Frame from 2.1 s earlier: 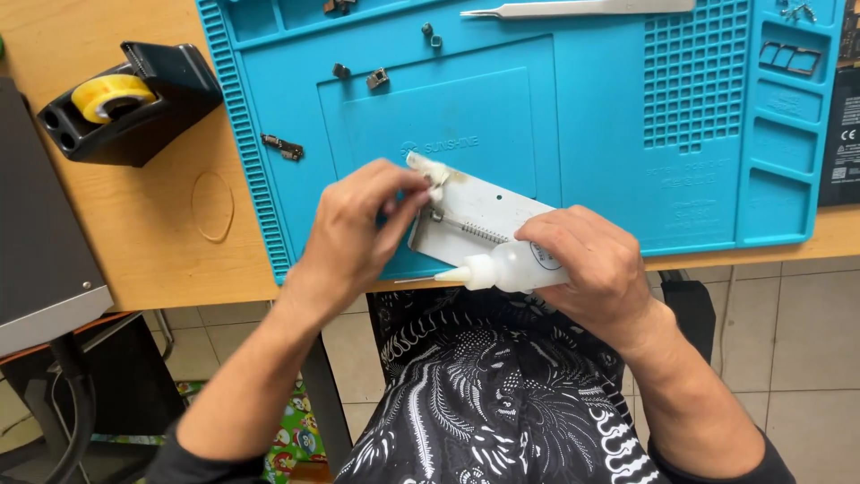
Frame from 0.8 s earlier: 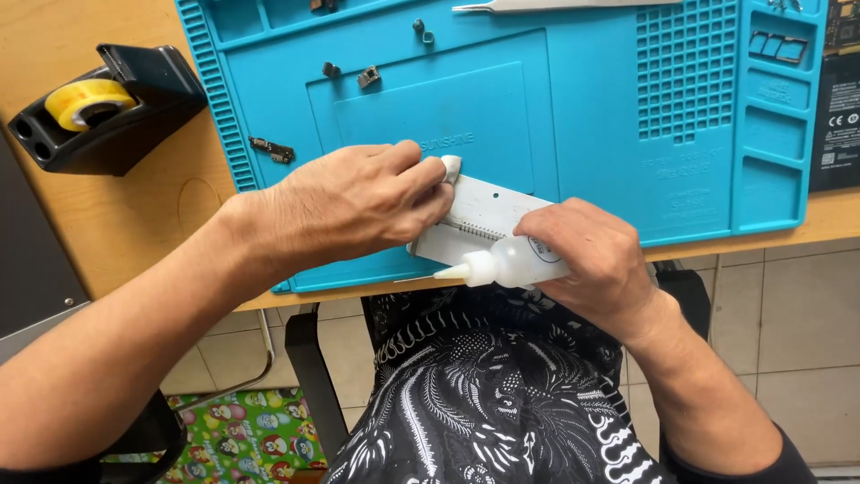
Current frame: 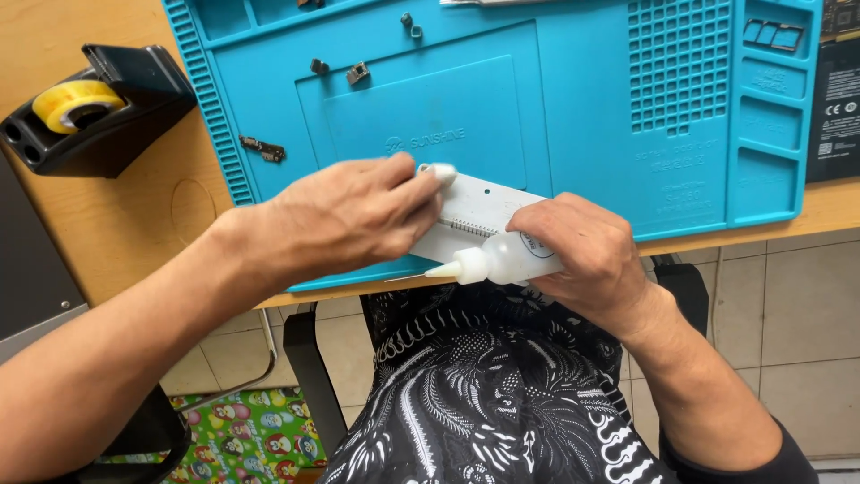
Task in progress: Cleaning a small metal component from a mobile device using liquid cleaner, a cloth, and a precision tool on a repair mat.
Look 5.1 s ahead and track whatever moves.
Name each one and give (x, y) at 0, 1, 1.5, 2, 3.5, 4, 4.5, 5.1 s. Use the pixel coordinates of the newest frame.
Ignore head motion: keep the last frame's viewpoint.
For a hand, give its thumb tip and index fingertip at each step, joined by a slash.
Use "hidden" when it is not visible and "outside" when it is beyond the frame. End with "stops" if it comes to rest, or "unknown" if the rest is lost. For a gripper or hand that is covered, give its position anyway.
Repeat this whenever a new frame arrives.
white cleaning cloth: (441, 175) (333, 195) (342, 197) (345, 198) hidden hidden (418, 194) (401, 217)
needle-tip squeeze bottle: (511, 257) (584, 240) (582, 236) (587, 234) (539, 261) (534, 269) (533, 272) (537, 263)
left hand: (414, 199)/(429, 190) (314, 216)/(321, 208) (329, 219)/(331, 212) (332, 219)/(334, 210) (415, 199)/(409, 218) (394, 208)/(380, 229) (415, 212)/(411, 225) (404, 233)/(407, 221)
right hand: (520, 228)/(514, 233) (544, 264)/(557, 205) (541, 260)/(552, 200) (546, 257)/(560, 199) (504, 261)/(527, 240) (501, 252)/(522, 240) (501, 253)/(522, 239) (498, 252)/(516, 235)

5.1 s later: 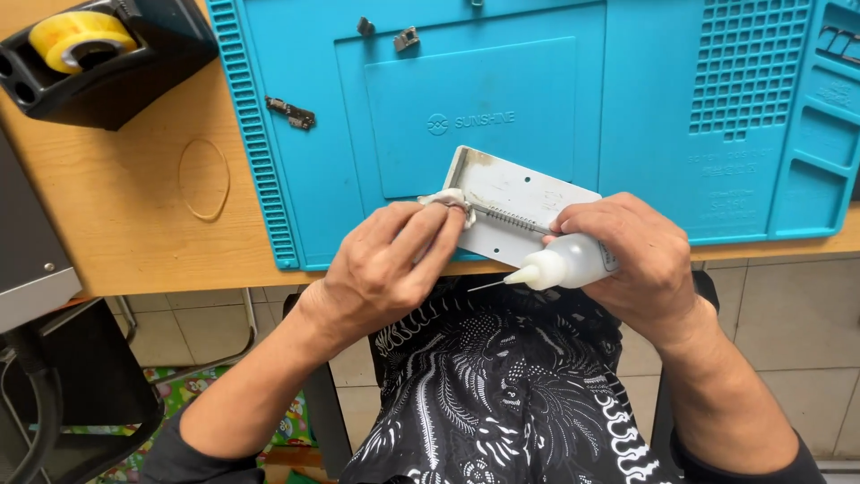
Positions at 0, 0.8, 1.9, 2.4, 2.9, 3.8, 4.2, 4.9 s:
white cleaning cloth: (450, 203) (454, 200) (355, 215) (379, 228) (418, 219) (445, 215) (439, 211) (440, 206)
needle-tip squeeze bottle: (574, 261) (575, 260) (741, 63) (716, 72) stops
metal tweezers: outside outside outside outside (576, 82) (533, 300) (523, 293) (546, 306)
left hand: (453, 220)/(456, 207) (444, 217)/(453, 209) (336, 225)/(340, 217) (365, 243)/(364, 231) (424, 239)/(417, 227) (426, 224)/(439, 211) (421, 218)/(436, 212) (425, 217)/(438, 211)
right hand: (540, 247)/(563, 231) (537, 250)/(564, 228) (653, 112)/outside outside outside/(598, 5) (489, 253)/(487, 232) (488, 251)/(480, 232) (520, 272)/(514, 254)

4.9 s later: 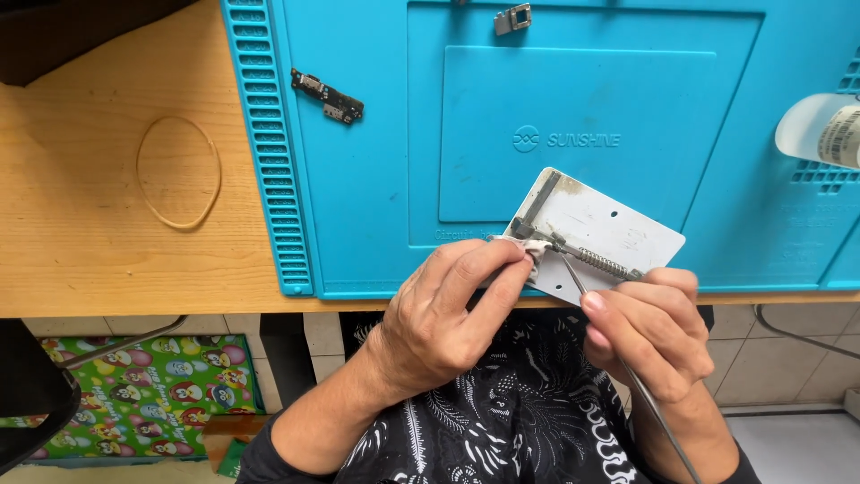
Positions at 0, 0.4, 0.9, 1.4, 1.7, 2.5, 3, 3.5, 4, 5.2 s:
white cleaning cloth: (529, 251) (538, 259) (529, 261) (546, 244) (577, 259) (589, 222) (587, 224) (589, 224) (579, 214) (546, 194)
metal board holder with spring clamp: (591, 245) (591, 245) (591, 245) (587, 248) (590, 248) (612, 227) (609, 226) (608, 228) (611, 221) (612, 220)
metal tweezers: (628, 366) (639, 372) (668, 385) (659, 321) (660, 321) (770, 302) (757, 296) (764, 292) (756, 293) (753, 275)
left hand: (512, 264)/(523, 256) (516, 267)/(524, 240) (507, 271)/(508, 269) (529, 265)/(553, 238) (571, 261)/(563, 258) (576, 220)/(578, 225) (575, 225)/(571, 216) (579, 227)/(567, 215) (564, 231)/(571, 219) (536, 218)/(541, 195)
right hand: (597, 324)/(590, 301) (595, 313)/(585, 287) (623, 347)/(615, 311) (630, 277)/(626, 268) (636, 270)/(625, 265) (658, 283)/(630, 261) (643, 269)/(619, 257) (654, 270)/(628, 251) (665, 274)/(634, 259) (670, 262)/(641, 250)

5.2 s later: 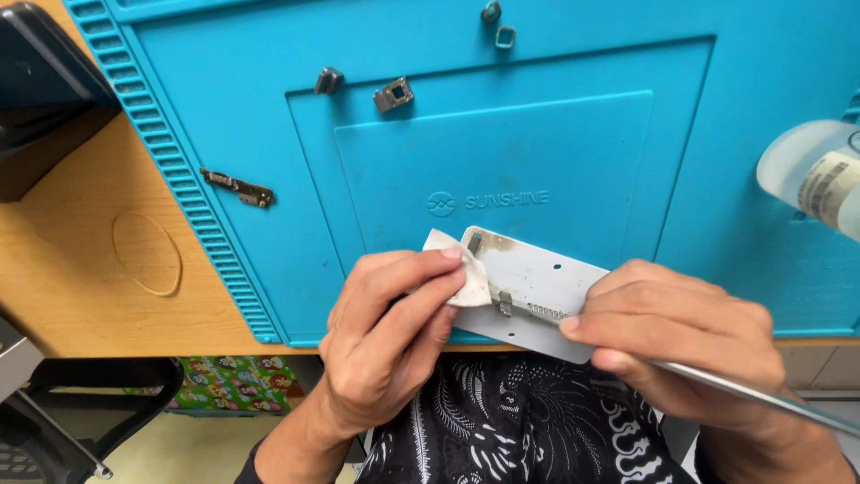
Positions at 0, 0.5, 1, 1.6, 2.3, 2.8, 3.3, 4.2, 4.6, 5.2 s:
white cleaning cloth: (462, 273) (463, 270) (454, 269) (357, 370) (153, 467) (141, 348) (125, 328) (353, 352) outside (583, 374)
metal board holder with spring clamp: (536, 298) (534, 293) (541, 300) (529, 336) (440, 363) (626, 295) (572, 248) (464, 285) stops
metal tweezers: (692, 372) (660, 379) (739, 388) outside outside hidden hidden outside stops
left hand: (449, 302)/(458, 274) (449, 302)/(460, 281) (446, 301)/(451, 278) (356, 360)/(356, 363) (159, 453)/(154, 450) (138, 356)/(132, 344) (123, 336)/(121, 323) (350, 335)/(347, 315) outside (491, 357)/(511, 351)
right hand: (591, 354)/(574, 327) (552, 350)/(536, 324) (659, 371)/(622, 308) (573, 366)/(583, 338) (502, 396)/(515, 370) (698, 319)/(704, 309) (599, 307)/(617, 300) (834, 315)/(855, 295) (570, 458)/(571, 448) (602, 333)/(588, 320)

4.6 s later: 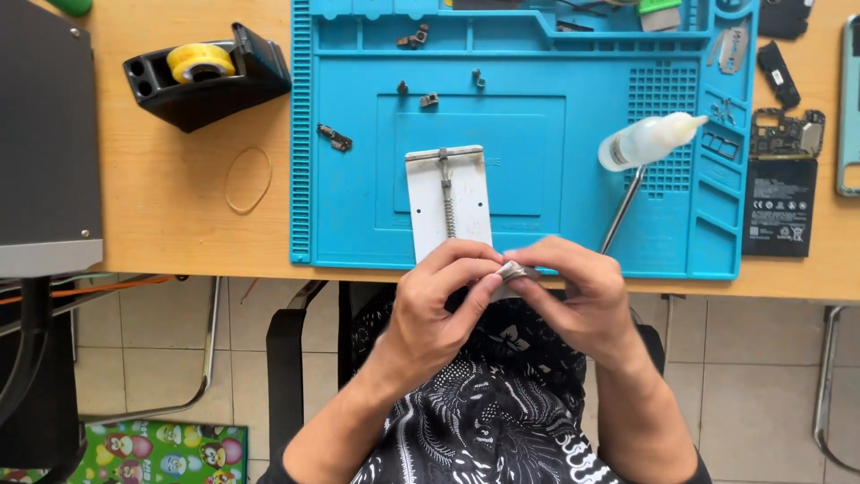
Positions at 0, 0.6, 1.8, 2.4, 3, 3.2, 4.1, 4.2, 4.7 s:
white cleaning cloth: (515, 273) (515, 225) (472, 212) (472, 212) (475, 212) stops
needle-tip squeeze bottle: (644, 141) (644, 141) (644, 141) (578, 216) (562, 203) (578, 202) (566, 204) (576, 210) (362, 256)
left hand: (502, 276)/(509, 274) (464, 195)/(475, 181) (453, 209)/(455, 191) (415, 224)/(415, 211) (478, 251)/(461, 220) (479, 234)/(452, 195) (481, 235)/(456, 196) (482, 238)/(460, 199) (399, 258)/(371, 222)
right hand: (509, 283)/(508, 254) (526, 210)/(519, 208) (649, 207)/(709, 177) (551, 225)/(561, 182) (534, 211)/(543, 170) (544, 212)/(556, 169) (538, 218)/(548, 171) (544, 225)/(560, 172) (638, 214)/(592, 203)

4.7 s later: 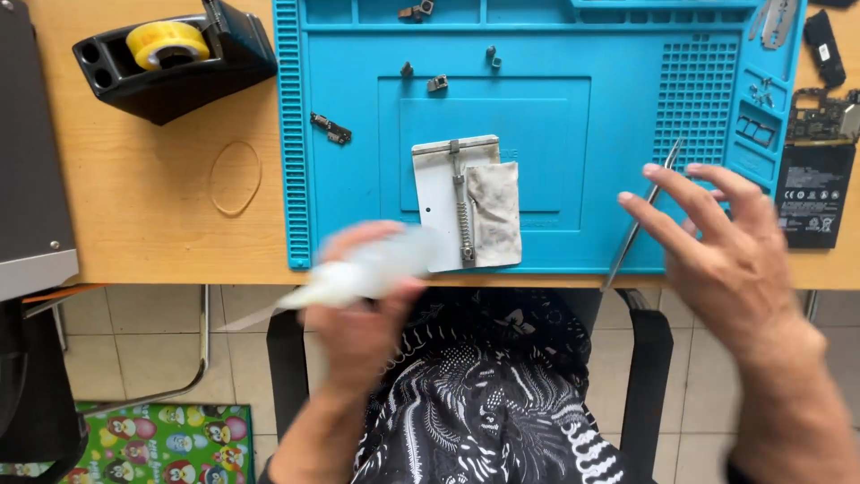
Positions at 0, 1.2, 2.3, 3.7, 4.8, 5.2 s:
white cleaning cloth: (496, 212) (496, 212) (492, 207) (502, 198) (517, 196) (510, 197)
needle-tip squeeze bottle: (370, 269) (202, 190) (201, 190) (203, 194) (203, 194) (329, 203)
metal tweezers: (641, 215) (671, 195) (573, 204) (514, 180) (533, 188) (523, 185)
left hand: (413, 275)/(380, 233) (253, 191)/(191, 179) (250, 187)/(188, 174) (412, 213)/(425, 192) (277, 226)/(173, 236) (306, 200)/(306, 172)
right hand: (665, 213)/(617, 202) (612, 202)/(609, 190) (523, 212)/(509, 195) (577, 182)/(544, 172) (576, 191)/(561, 181) (564, 187)/(550, 180)

